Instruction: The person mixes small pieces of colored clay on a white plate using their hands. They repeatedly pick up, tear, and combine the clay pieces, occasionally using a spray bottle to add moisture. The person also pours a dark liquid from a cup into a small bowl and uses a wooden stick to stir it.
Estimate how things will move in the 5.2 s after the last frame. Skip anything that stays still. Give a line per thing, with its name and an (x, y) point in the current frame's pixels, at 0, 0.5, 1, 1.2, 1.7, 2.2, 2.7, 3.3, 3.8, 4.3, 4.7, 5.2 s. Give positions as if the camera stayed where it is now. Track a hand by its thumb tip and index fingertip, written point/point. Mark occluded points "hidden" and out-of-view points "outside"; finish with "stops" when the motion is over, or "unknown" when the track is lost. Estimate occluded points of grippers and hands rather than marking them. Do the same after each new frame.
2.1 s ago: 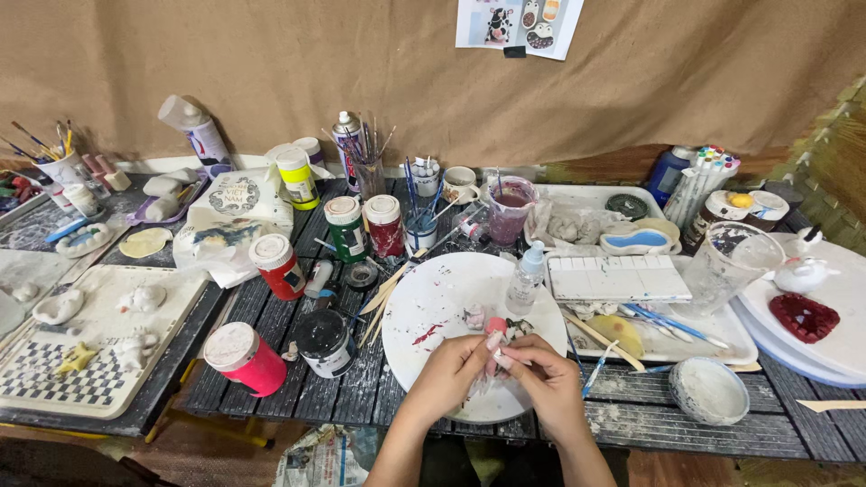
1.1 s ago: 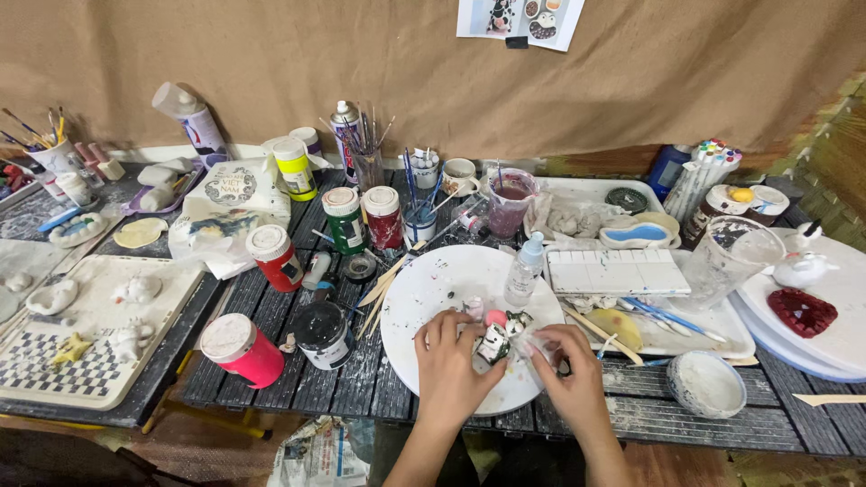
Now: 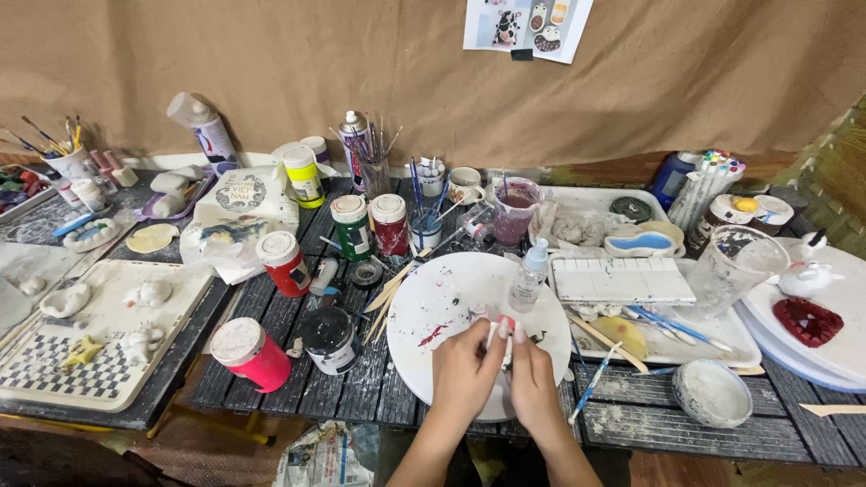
white and black clay pieces: (503, 348) (508, 346) (496, 333) (488, 333) (488, 348) (494, 347) (495, 343) (484, 323) (488, 319) (485, 316) (482, 318) (476, 324)
left hand: (503, 332)/(490, 347) (505, 321)/(513, 343) (490, 301)/(489, 341) (476, 304)/(466, 326) (466, 337)/(457, 307) (470, 354)/(466, 320) (456, 334)/(456, 327) (475, 322)/(480, 332) (483, 315)/(488, 318) (476, 313)/(481, 336) (467, 303)/(478, 333) (472, 327)/(456, 316)
right hand: (521, 336)/(498, 340) (526, 333)/(502, 331) (511, 322)/(505, 327) (510, 328)/(520, 326) (556, 341)/(557, 323) (525, 383)/(533, 323) (502, 375)/(519, 332) (490, 326)/(493, 322) (497, 312)/(485, 335) (491, 313)/(492, 331) (473, 305)/(483, 321) (475, 324)/(494, 312)

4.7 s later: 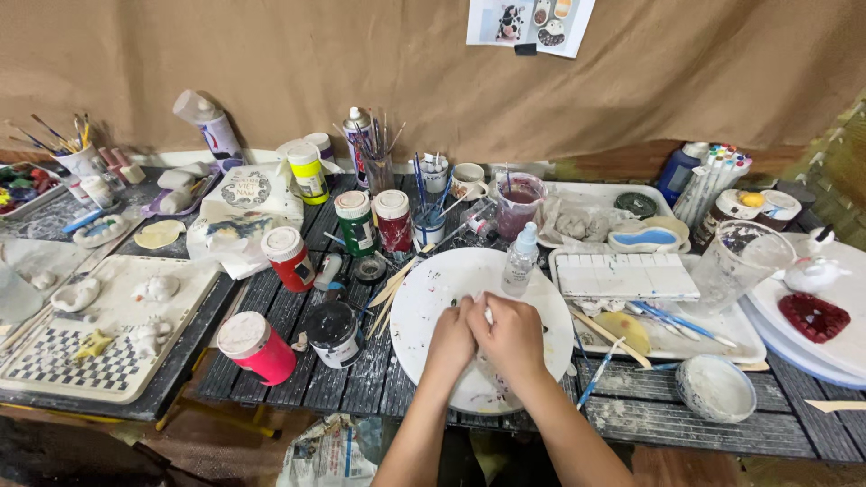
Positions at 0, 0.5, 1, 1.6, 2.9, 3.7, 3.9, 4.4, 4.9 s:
white and black clay pieces: (484, 315) (478, 321) (487, 335) (497, 338) (517, 332) (484, 323) (481, 326) stops
left hand: (469, 300)/(480, 330) (474, 323)/(459, 312) (480, 388)/(453, 314) (515, 364)/(467, 303) (516, 334)/(508, 345) (470, 298)/(470, 336) (466, 308)/(458, 316) (452, 320)/(454, 307) (475, 343)/(471, 317)
right hand: (475, 302)/(485, 318) (477, 321)/(496, 309) (533, 375)/(539, 319) (537, 362)/(537, 313) (536, 308)/(516, 330) (498, 303)/(500, 306) (494, 320)/(500, 315) (500, 338)/(495, 314) (516, 338)/(512, 298)

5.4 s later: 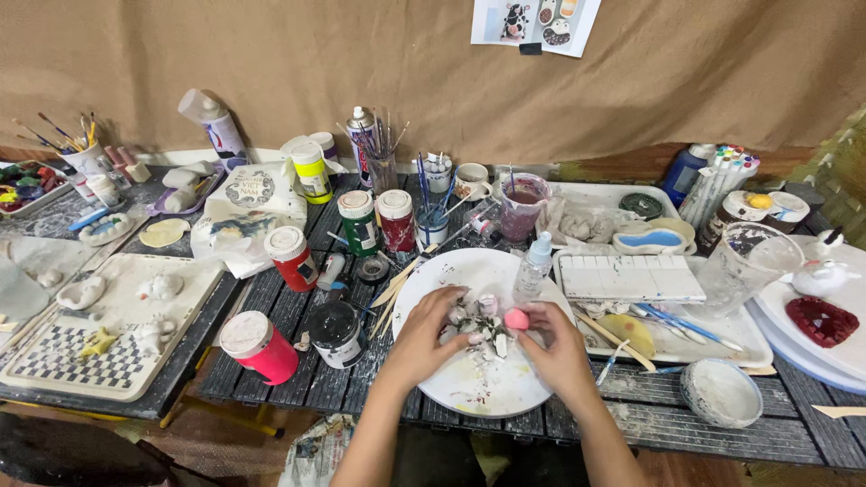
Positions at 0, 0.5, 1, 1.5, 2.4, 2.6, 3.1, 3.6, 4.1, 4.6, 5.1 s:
small clear spray bottle with blue cap: (532, 271) (532, 271) (532, 271) (532, 271) (532, 271) (532, 271) (532, 271) (532, 271) (532, 271) (576, 264) (495, 308)
white and black clay pieces: (479, 327) (487, 324) (494, 308) (481, 317) (502, 312) (501, 312) (501, 312) (499, 306) (488, 327) stops
left hand: (473, 341)/(463, 287) (497, 352)/(479, 294) (499, 316)/(494, 284) (483, 318)/(473, 284) (502, 308)/(501, 328) (496, 297)/(507, 323) (493, 292)/(495, 324) (495, 302)/(494, 317) (474, 292)/(474, 302) (496, 352)/(473, 299) (500, 349)/(474, 299)
right hand: (516, 336)/(522, 306) (528, 344)/(535, 315) (536, 354)/(543, 328) (506, 355)/(525, 323) (516, 295)/(505, 319) (516, 295)/(503, 317) (515, 295)/(506, 316) (506, 294)/(502, 317) (541, 296)/(565, 283) (558, 270)/(595, 231) (515, 330)/(477, 292)

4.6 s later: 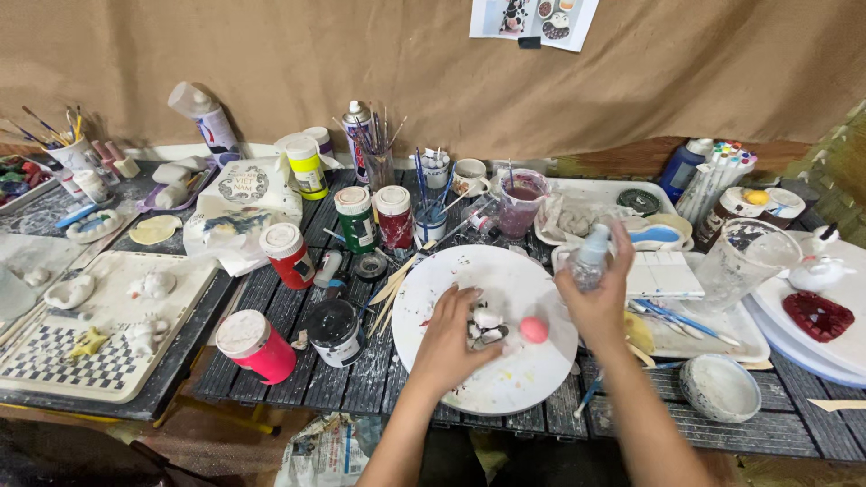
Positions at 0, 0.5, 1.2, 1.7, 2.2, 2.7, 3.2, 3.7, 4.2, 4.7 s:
small clear spray bottle with blue cap: (589, 260) (514, 306) (518, 315) (515, 319) (514, 312) (508, 323) (515, 323) (503, 311) (501, 316) (498, 321)
left hand: (497, 348)/(474, 295) (501, 345)/(475, 295) (500, 345)/(476, 292) (500, 342)/(475, 292) (465, 315)/(468, 278) (484, 274)/(504, 267) (471, 308)/(484, 292) (465, 277)/(472, 209) (461, 276)/(448, 206) (441, 253)/(436, 203)
right hand: (560, 266)/(598, 226) (517, 326)/(478, 288) (524, 334)/(483, 297) (520, 341)/(484, 304) (521, 333)/(482, 299) (519, 345)/(484, 314) (520, 342)/(483, 297) (509, 327)/(490, 255) (512, 332)/(484, 257) (512, 343)/(482, 268)

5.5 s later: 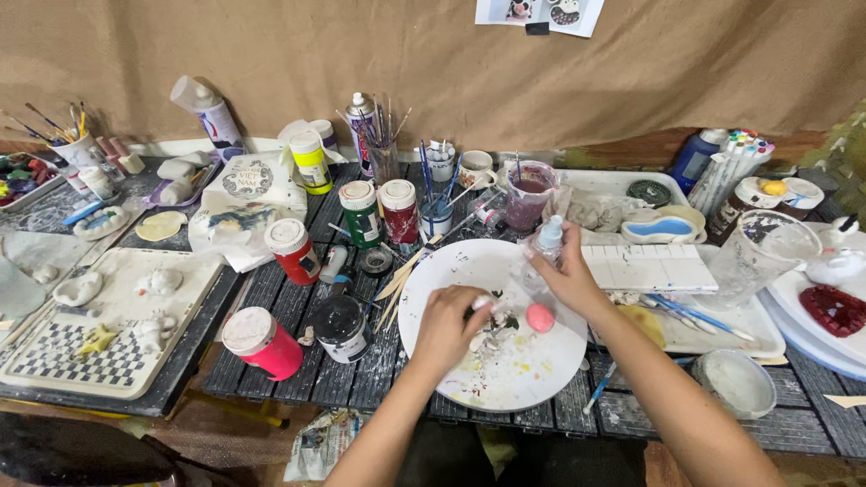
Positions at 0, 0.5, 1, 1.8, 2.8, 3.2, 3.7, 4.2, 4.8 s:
white and black clay pieces: (491, 322) (501, 307) (499, 310) (488, 321) (501, 320) (496, 320) (495, 325) (515, 316) (510, 315)
left hand: (491, 310)/(487, 300) (508, 300)/(498, 304) (493, 280)/(496, 313) (474, 296)/(471, 297) (492, 329)/(492, 301) (487, 313)/(489, 285) (480, 319)/(484, 290) (513, 326)/(498, 331) (507, 317)/(503, 332)
right hand: (529, 253)/(552, 222) (515, 287)/(508, 306) (513, 278)/(505, 296) (499, 291)/(514, 298) (535, 327)/(524, 290) (523, 346)/(515, 313) (512, 347)/(510, 325) (529, 318)/(521, 304) (517, 309)/(507, 317)

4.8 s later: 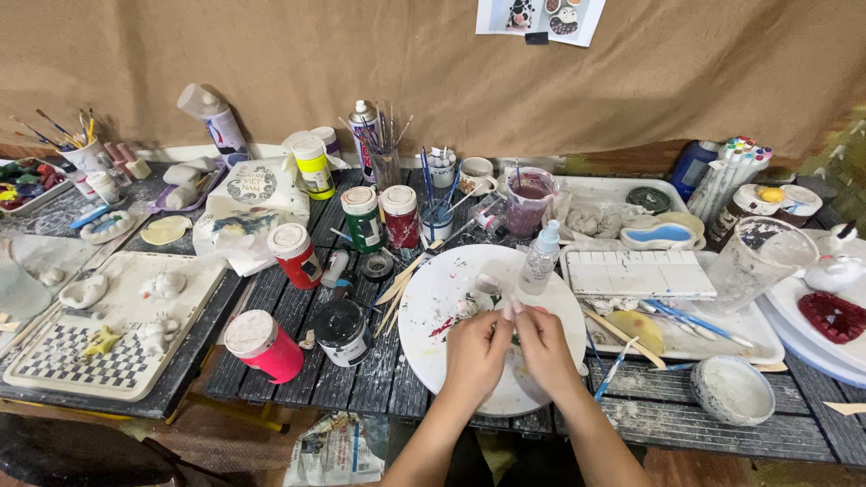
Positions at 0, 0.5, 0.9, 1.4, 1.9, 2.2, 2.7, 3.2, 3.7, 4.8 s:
white and black clay pieces: (511, 317) (510, 321) (509, 318) (508, 306) (510, 308) (505, 316) (490, 321) (498, 312) (502, 320) (509, 330)
left hand: (508, 318)/(504, 334) (504, 304)/(511, 333) (505, 294)/(512, 325) (508, 307)/(499, 310) (505, 303)/(502, 323) (507, 312)/(500, 302) (476, 284)/(473, 316) (504, 328)/(493, 278) (496, 332)/(489, 289) (503, 337)/(493, 333)
right hand: (518, 311)/(509, 319) (521, 304)/(512, 316) (520, 297)/(514, 313) (512, 297)/(513, 315) (523, 295)/(513, 315) (517, 290)/(512, 310) (506, 302)/(511, 305) (528, 316)/(514, 300) (532, 318)/(522, 312) (514, 347)/(528, 314)

